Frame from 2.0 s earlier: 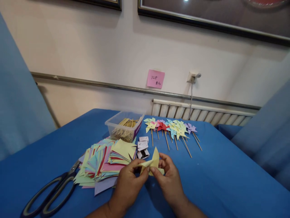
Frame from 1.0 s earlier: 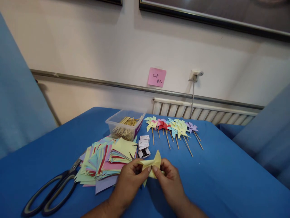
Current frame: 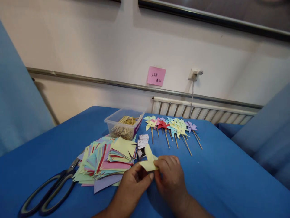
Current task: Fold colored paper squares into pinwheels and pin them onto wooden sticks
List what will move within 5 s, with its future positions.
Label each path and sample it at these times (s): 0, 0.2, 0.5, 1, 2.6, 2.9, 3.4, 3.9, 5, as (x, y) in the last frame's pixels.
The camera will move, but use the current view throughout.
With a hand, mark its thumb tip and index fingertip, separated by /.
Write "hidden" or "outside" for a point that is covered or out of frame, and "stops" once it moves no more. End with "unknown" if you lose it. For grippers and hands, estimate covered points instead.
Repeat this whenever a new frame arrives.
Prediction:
yellow paper pinwheel: (150, 162) (148, 159) (145, 158) (149, 174) (153, 181) (150, 177) (149, 165) stops
wooden stick: hidden hidden hidden hidden hidden (140, 112) (160, 170) (164, 167) (149, 191)
left hand: (154, 173)/(154, 164) (152, 169)/(151, 160) (147, 163)/(150, 160) (153, 170)/(151, 178) (152, 180)/(154, 182) (149, 176)/(152, 178) (152, 162)/(151, 167) (151, 161)/(151, 166) (149, 162)/(146, 169)
right hand: (159, 167)/(154, 166) (154, 170)/(148, 163) (146, 181)/(143, 163) (161, 172)/(154, 171) (126, 117)/(128, 115) (138, 112)/(139, 108) (160, 162)/(157, 167) (166, 166)/(167, 170) (151, 194)/(148, 195)

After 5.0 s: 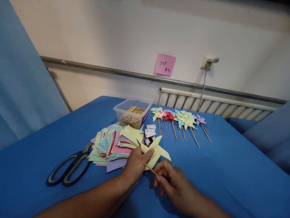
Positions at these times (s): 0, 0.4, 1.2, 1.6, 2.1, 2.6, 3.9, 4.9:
wooden stick: (156, 174) (165, 168) (167, 170) (168, 173) (167, 170) (167, 170) (166, 169) (165, 167)
left hand: (155, 149)/(153, 155) (158, 151)/(157, 157) (162, 154)/(160, 162) (162, 155)/(160, 163) (161, 155)/(160, 163) (161, 155)/(160, 161) (160, 154)/(159, 161) (159, 155)/(159, 164)
right hand: (157, 177)/(155, 177) (163, 160)/(160, 164) (162, 158)/(162, 161) (161, 159)/(162, 163) (159, 161)/(162, 165) (160, 160)/(163, 164) (162, 157)/(164, 166) (161, 156)/(164, 163)

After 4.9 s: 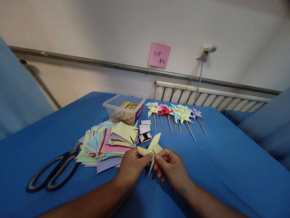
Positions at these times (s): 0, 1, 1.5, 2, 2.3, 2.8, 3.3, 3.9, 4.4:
yellow paper pinwheel: (152, 151) (152, 146) (157, 141) (150, 148) (150, 148) (138, 137) (166, 113) (194, 113) (191, 113)
wooden stick: (159, 165) (158, 160) (161, 167) (158, 173) (157, 175) (145, 158) (170, 134) (197, 124) (195, 124)
left hand: (153, 153)/(153, 163) (151, 152)/(154, 149) (147, 145)/(146, 139) unknown
right hand: (154, 154)/(158, 161) (155, 154)/(157, 161) (158, 152)/(155, 158) (152, 158)/(150, 165) (150, 159)/(150, 165) (145, 167)/(149, 167) (170, 137)/(171, 143) (197, 127)/(196, 132) (196, 126)/(197, 130)

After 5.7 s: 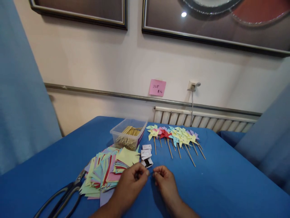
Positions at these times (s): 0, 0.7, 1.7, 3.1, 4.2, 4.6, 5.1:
yellow slit paper square: (128, 157) (131, 158) (132, 158) (155, 175) (151, 171) (149, 171) (153, 166)
left hand: (149, 173)/(149, 178) (129, 167)/(129, 157) (131, 167)/(129, 156) (151, 171)/(148, 174) (149, 167)/(146, 174) (147, 165)/(139, 175) (149, 168)/(150, 168)
right hand: (154, 173)/(154, 172) (148, 193)/(147, 193) (149, 199)/(146, 201) (168, 167)/(158, 168) (160, 172)/(158, 178) (158, 173)/(158, 181) (163, 168)/(158, 174)

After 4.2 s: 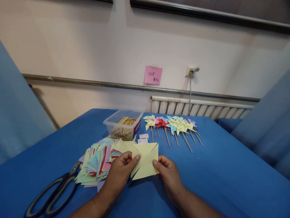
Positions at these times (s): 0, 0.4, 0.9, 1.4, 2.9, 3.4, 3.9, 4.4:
yellow slit paper square: (145, 160) (143, 160) (147, 155) (144, 156) (146, 165) (147, 166) (146, 168) (147, 177)
left hand: (142, 157)/(139, 163) (140, 155)/(133, 165) (142, 157)/(143, 157) (142, 155)/(146, 158) (147, 163)/(149, 161) (148, 166)/(150, 160) (146, 170)/(150, 163) (149, 178)/(151, 175)
right hand: (154, 160)/(153, 166) (153, 161)/(153, 169) (157, 156)/(153, 162) (152, 161)/(148, 176) (150, 167)/(152, 173) (149, 168)/(152, 174) (156, 161)/(158, 154) (148, 172)/(151, 166)

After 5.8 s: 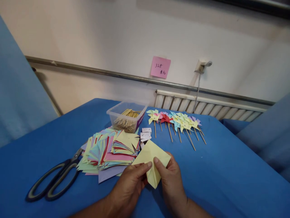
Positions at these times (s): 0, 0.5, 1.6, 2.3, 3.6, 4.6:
yellow slit paper square: (152, 160) (140, 149) (147, 157) (148, 158) (147, 161) (157, 160)
left hand: (153, 162)/(157, 159) (140, 150)/(144, 146) (148, 161)/(149, 165) (151, 162)/(151, 164) (150, 164)/(148, 169) (155, 167)/(156, 164)
right hand: (156, 159)/(157, 153) (158, 166)/(160, 151) (153, 165)/(154, 168) (153, 163)/(156, 170) (158, 160)/(158, 152) (158, 156)/(158, 149)

